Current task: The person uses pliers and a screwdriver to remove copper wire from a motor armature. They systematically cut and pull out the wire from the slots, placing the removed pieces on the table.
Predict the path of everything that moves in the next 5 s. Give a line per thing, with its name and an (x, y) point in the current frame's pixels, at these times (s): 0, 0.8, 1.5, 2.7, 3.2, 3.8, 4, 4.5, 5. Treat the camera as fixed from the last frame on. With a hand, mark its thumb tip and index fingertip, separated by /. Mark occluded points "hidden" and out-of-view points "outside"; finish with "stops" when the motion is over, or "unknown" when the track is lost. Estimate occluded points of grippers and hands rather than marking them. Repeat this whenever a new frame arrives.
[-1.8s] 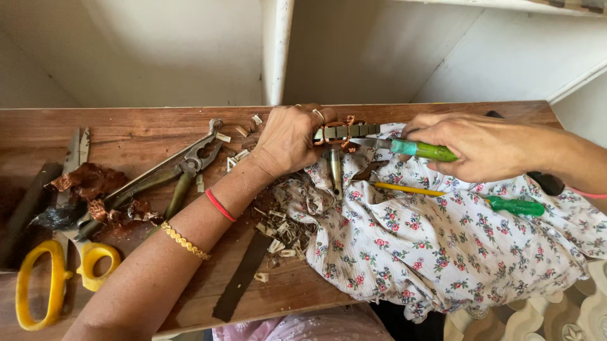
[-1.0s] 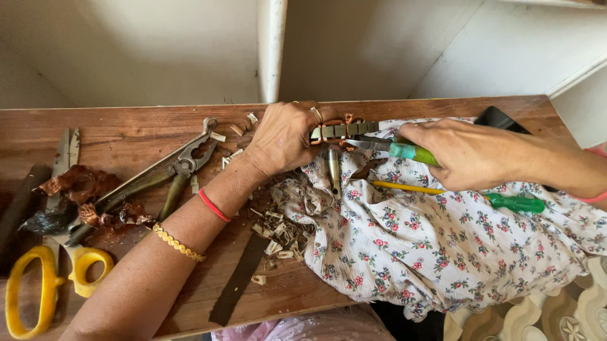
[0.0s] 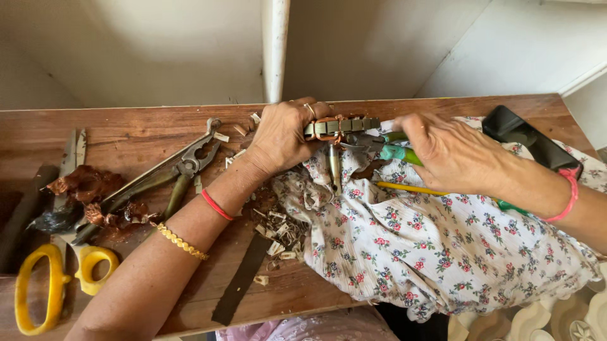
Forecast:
green-handled cutting pliers: (396, 146) (410, 148) (408, 125) (399, 115) (403, 121) (395, 114) (393, 112) (398, 116) (395, 123)
left hand: (326, 138)/(333, 115) (321, 141)/(331, 115) (323, 142)/(333, 115) (337, 143)/(336, 114) (337, 143)/(326, 119) (332, 141)/(329, 115) (328, 141)/(328, 117) (318, 151)/(328, 116) (322, 149)/(330, 116)
right hand: (420, 154)/(411, 124) (447, 175)/(435, 147) (454, 136)/(446, 108) (439, 123)/(429, 108) (440, 119)/(447, 94) (442, 116)/(455, 85) (445, 117)/(453, 76) (447, 135)/(448, 104) (446, 133)/(448, 79)

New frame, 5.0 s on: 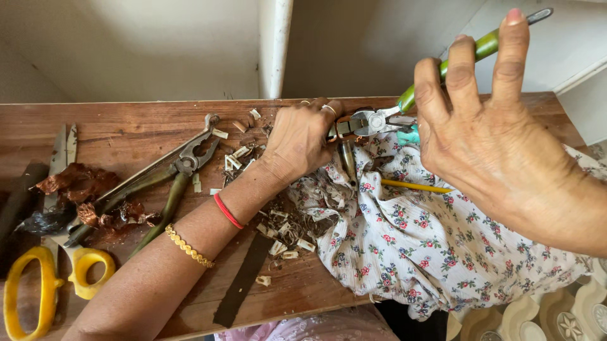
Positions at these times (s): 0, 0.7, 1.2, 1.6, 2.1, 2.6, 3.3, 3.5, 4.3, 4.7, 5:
round motor armature with copper windings: (342, 128) (342, 129) (343, 131) (344, 130) (335, 109) (318, 90) (318, 84) (317, 80) (313, 84) stops
green-handled cutting pliers: (408, 118) (410, 101) (392, 106) (393, 105) (390, 112) (392, 109) (395, 104) (405, 103) (392, 117) (397, 113) (398, 111)
left hand: (328, 144)/(336, 111) (326, 146)/(328, 116) (331, 146)/(333, 113) (331, 143)/(337, 112) (331, 124)/(326, 110) (312, 108)/(314, 82) (313, 98)/(311, 74) (312, 91)/(309, 76) (310, 95)/(306, 80) stops
right hand: (461, 129)/(464, 74) (425, 129)/(430, 116) (393, 137)/(405, 128) (391, 136)/(401, 124) (390, 139)/(392, 126) (393, 139)/(391, 124) (394, 133)/(390, 114) (401, 131)/(397, 111) (396, 136)/(403, 117) (397, 133)/(404, 113) (394, 131)/(402, 119)

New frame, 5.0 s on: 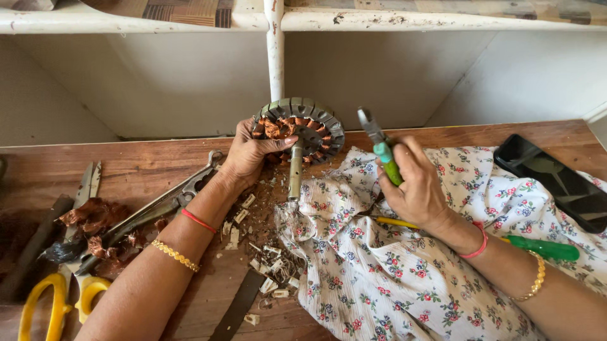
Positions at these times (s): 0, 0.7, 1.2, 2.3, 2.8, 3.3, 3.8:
round motor armature with copper windings: (298, 132) (296, 129) (298, 128) (317, 149) (314, 149) (313, 152) (307, 151)
green-handled cutting pliers: (384, 151) (386, 149) (373, 158) (397, 140) (384, 162) (389, 149) (399, 150)
left hand: (292, 140)/(292, 125) (293, 137)/(289, 126) (292, 137)/(289, 123) (322, 162)/(313, 138) (321, 161)/(307, 144) (318, 166)/(315, 135) (314, 163)/(301, 137)
right hand: (381, 170)/(389, 158) (376, 171)/(383, 157) (377, 181)/(383, 174) (383, 166)/(387, 154) (382, 177)/(383, 156) (399, 173)/(397, 147) (417, 182)/(412, 159)

